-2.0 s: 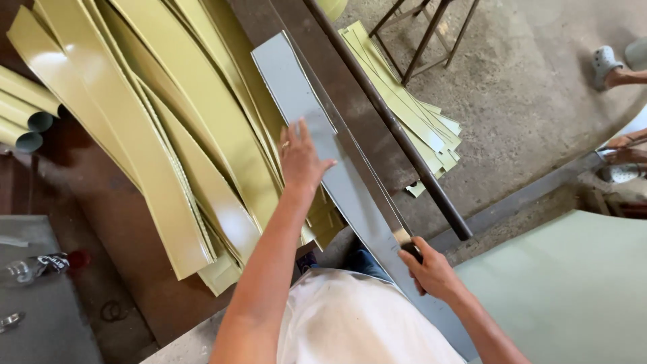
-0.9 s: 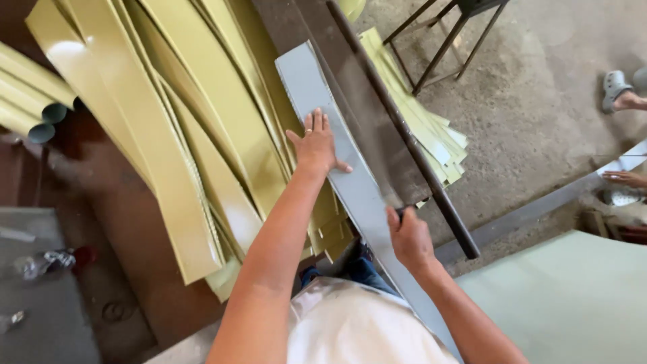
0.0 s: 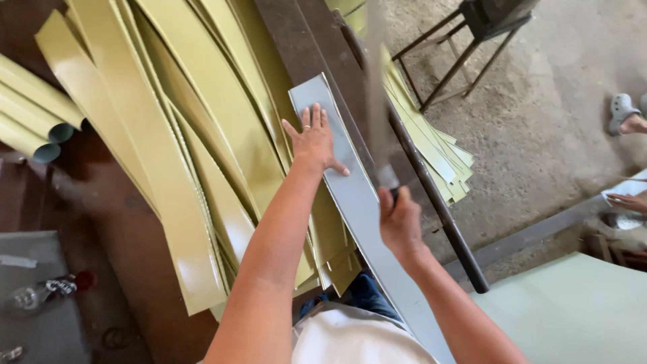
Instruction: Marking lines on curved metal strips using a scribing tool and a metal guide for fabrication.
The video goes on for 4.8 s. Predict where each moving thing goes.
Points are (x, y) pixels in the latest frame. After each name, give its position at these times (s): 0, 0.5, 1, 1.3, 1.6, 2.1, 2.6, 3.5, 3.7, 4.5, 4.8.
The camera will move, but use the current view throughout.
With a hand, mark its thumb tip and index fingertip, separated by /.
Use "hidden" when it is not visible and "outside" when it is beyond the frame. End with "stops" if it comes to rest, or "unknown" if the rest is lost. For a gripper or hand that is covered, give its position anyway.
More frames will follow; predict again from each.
curved gray metal strip: (372, 231) (379, 241) (386, 254) (388, 266) (394, 308) (286, 258) (305, 113) (314, 110) (304, 113) (311, 111) (308, 110)
flat metal tool with black handle: (379, 116) (357, 137) (397, 182) (451, 256) (486, 250) (413, 236) (411, 243) (414, 261) (430, 271) (450, 300) (435, 287)
left hand: (345, 184)/(323, 114) (347, 187)/(325, 118) (348, 183)/(326, 112) (355, 203)/(346, 136) (359, 279)/(338, 252) (279, 263)/(262, 276) (329, 171)/(298, 162) (372, 203)/(365, 180) stops
right hand: (380, 194)/(393, 208) (374, 177)/(388, 194) (412, 232)/(429, 245) (435, 314)/(451, 328) (478, 314)/(491, 325) (434, 294)/(444, 301) (430, 287)/(437, 285) (440, 306)/(449, 323) (455, 319)/(463, 345) (454, 327)/(451, 346) (440, 312)/(442, 336)

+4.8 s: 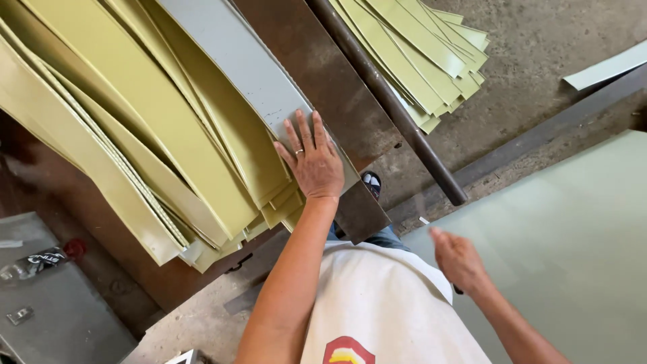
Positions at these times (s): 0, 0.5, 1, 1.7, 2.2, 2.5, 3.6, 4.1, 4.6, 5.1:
curved gray metal strip: (217, 40) (213, 35) (241, 53) (235, 51) (226, 36) (221, 39) (246, 72) (312, 174) (330, 186) (321, 165)
flat metal tool with black handle: (424, 214) (374, 194) (399, 167) (362, 169) (397, 132) (390, 147) (389, 141) (440, 238) (458, 236) (404, 257)
left hand: (326, 141)/(314, 115) (325, 141)/(310, 115) (321, 134)/(305, 111) (314, 128)/(298, 106) (312, 118)/(296, 98) (291, 103)/(274, 79) (330, 140)/(307, 115) (365, 216)/(311, 163) (372, 226)/(326, 168) (369, 226)/(334, 161)
right hand: (427, 240)/(432, 263) (407, 229)/(424, 245) (424, 209)/(433, 222) (385, 202)/(400, 220) (416, 173)/(418, 192) (396, 155)/(395, 177) (372, 195)/(401, 201) (421, 286)/(437, 300) (452, 293)/(467, 307) (430, 315)/(443, 332)

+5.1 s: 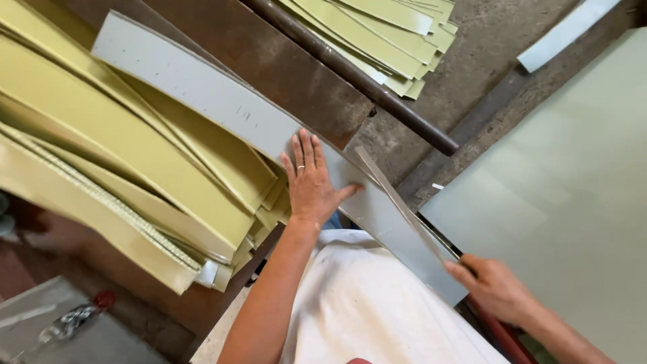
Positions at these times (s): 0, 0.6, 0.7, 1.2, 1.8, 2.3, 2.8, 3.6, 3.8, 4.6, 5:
curved gray metal strip: (298, 144) (306, 145) (297, 139) (297, 142) (301, 143) (297, 134) (308, 141) (318, 154) (320, 157) (338, 168) (335, 177)
flat metal tool with black handle: (409, 215) (442, 154) (443, 165) (402, 179) (393, 170) (437, 145) (374, 158) (378, 130) (375, 128) (368, 137) (415, 147)
left hand: (363, 192)/(310, 136) (369, 190)/(303, 135) (371, 190)/(305, 135) (370, 192)/(306, 133) (369, 194)/(309, 132) (345, 173)/(282, 106) (341, 172)/(280, 107) (311, 146)/(243, 80) (312, 146)/(246, 81) (331, 157)/(266, 91) (314, 151)/(247, 92)
right hand: (448, 265)/(467, 279) (463, 199)/(468, 216) (463, 183)/(463, 209) (447, 199)/(445, 211) (434, 183)/(439, 195) (450, 163)/(456, 185) (423, 168)/(427, 183) (398, 131)/(392, 141) (386, 156)/(383, 166) (399, 194)/(407, 184) (440, 191)/(437, 208)

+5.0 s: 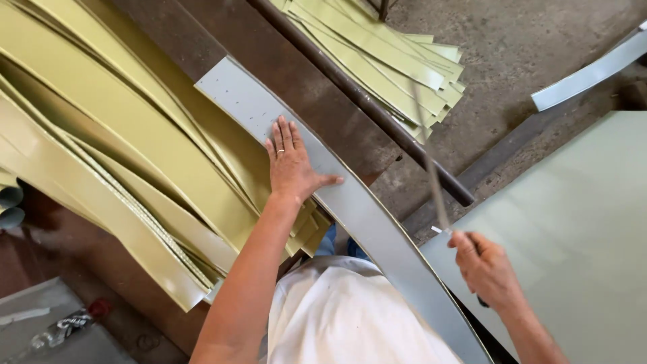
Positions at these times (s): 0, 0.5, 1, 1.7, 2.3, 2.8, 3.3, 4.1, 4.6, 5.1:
curved gray metal strip: (359, 210) (350, 201) (352, 196) (338, 191) (333, 190) (330, 186) (325, 184) (323, 183) (324, 185) (331, 187)
flat metal tool with black handle: (437, 192) (393, 209) (416, 159) (365, 157) (384, 98) (356, 132) (334, 127) (331, 65) (303, 82) (337, 119)
left hand: (342, 184)/(286, 121) (348, 182)/(290, 119) (348, 184)/(294, 119) (318, 158)/(260, 95) (313, 158)/(259, 96) (314, 159)/(260, 95) (293, 143)/(234, 76) stops
right hand: (458, 236)/(452, 251) (417, 235)/(423, 236) (426, 178)/(433, 205) (402, 177)/(410, 193) (410, 137)/(410, 163) (391, 137)/(395, 162) (377, 143)/(386, 157) (363, 98)/(371, 126) (349, 97)/(359, 112) (383, 147)/(388, 159)

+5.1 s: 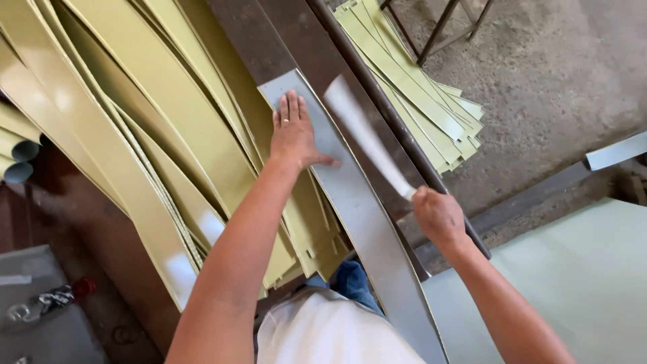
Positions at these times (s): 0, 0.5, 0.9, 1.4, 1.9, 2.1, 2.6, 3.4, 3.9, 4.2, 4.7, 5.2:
curved gray metal strip: (364, 217) (371, 238) (387, 212) (275, 92) (290, 96) (289, 101) (287, 101) (285, 104) (281, 106) (287, 109) (290, 102) (286, 101)
flat metal tool with black handle: (379, 154) (421, 222) (456, 225) (390, 168) (384, 199) (421, 184) (399, 237) (412, 256) (434, 263) (401, 236) (377, 189) (410, 177)
left hand: (335, 171)/(295, 95) (335, 175)/(296, 97) (358, 188)/(333, 184) (334, 183)/(328, 189) (340, 175)/(327, 185) (337, 174)/(325, 183) (336, 173)/(322, 181) (342, 178)/(319, 181) (340, 179)/(321, 182) (353, 187)/(315, 180) (367, 222)/(322, 169) (367, 220)/(323, 168)
right hand: (420, 190)/(419, 201) (432, 272)/(452, 285) (439, 280)/(459, 292) (410, 222)/(417, 225) (411, 245)/(427, 251) (429, 256)/(444, 268) (421, 288)/(438, 296) (428, 309)/(443, 319) (431, 314)/(446, 323) (414, 296)/(426, 298) (400, 239)/(418, 249) (419, 248)/(436, 258)

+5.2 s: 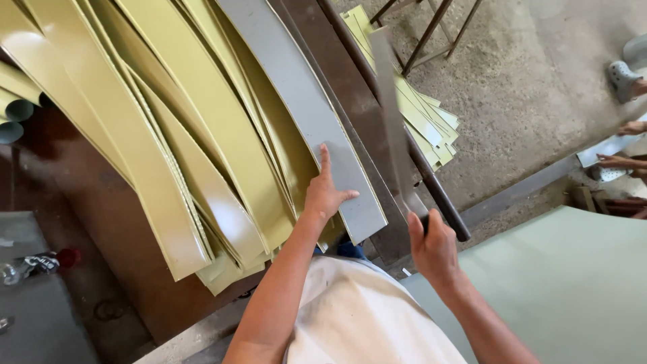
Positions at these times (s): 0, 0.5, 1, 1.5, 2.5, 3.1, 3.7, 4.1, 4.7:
curved gray metal strip: (291, 76) (310, 106) (308, 108) (313, 120) (330, 160) (330, 165) (344, 196) (347, 195) (346, 190)
flat metal tool with black handle: (399, 152) (378, 140) (372, 119) (357, 160) (373, 209) (400, 194) (380, 210) (400, 179) (373, 174)
left hand: (358, 194)/(319, 143) (345, 167)/(301, 121) (334, 154)/(298, 97) (335, 159)/(299, 101) (337, 180)/(303, 126) (339, 182)/(306, 126) (349, 207)/(316, 151) (338, 172)/(300, 118) (337, 173)/(298, 116)
right hand: (407, 216)/(421, 228) (390, 196)/(405, 211) (377, 180)/(393, 196) (378, 200)/(391, 213) (389, 254)/(404, 266) (390, 252)/(403, 266) (391, 263)/(406, 278) (389, 246)/(403, 257) (380, 232)/(399, 246)

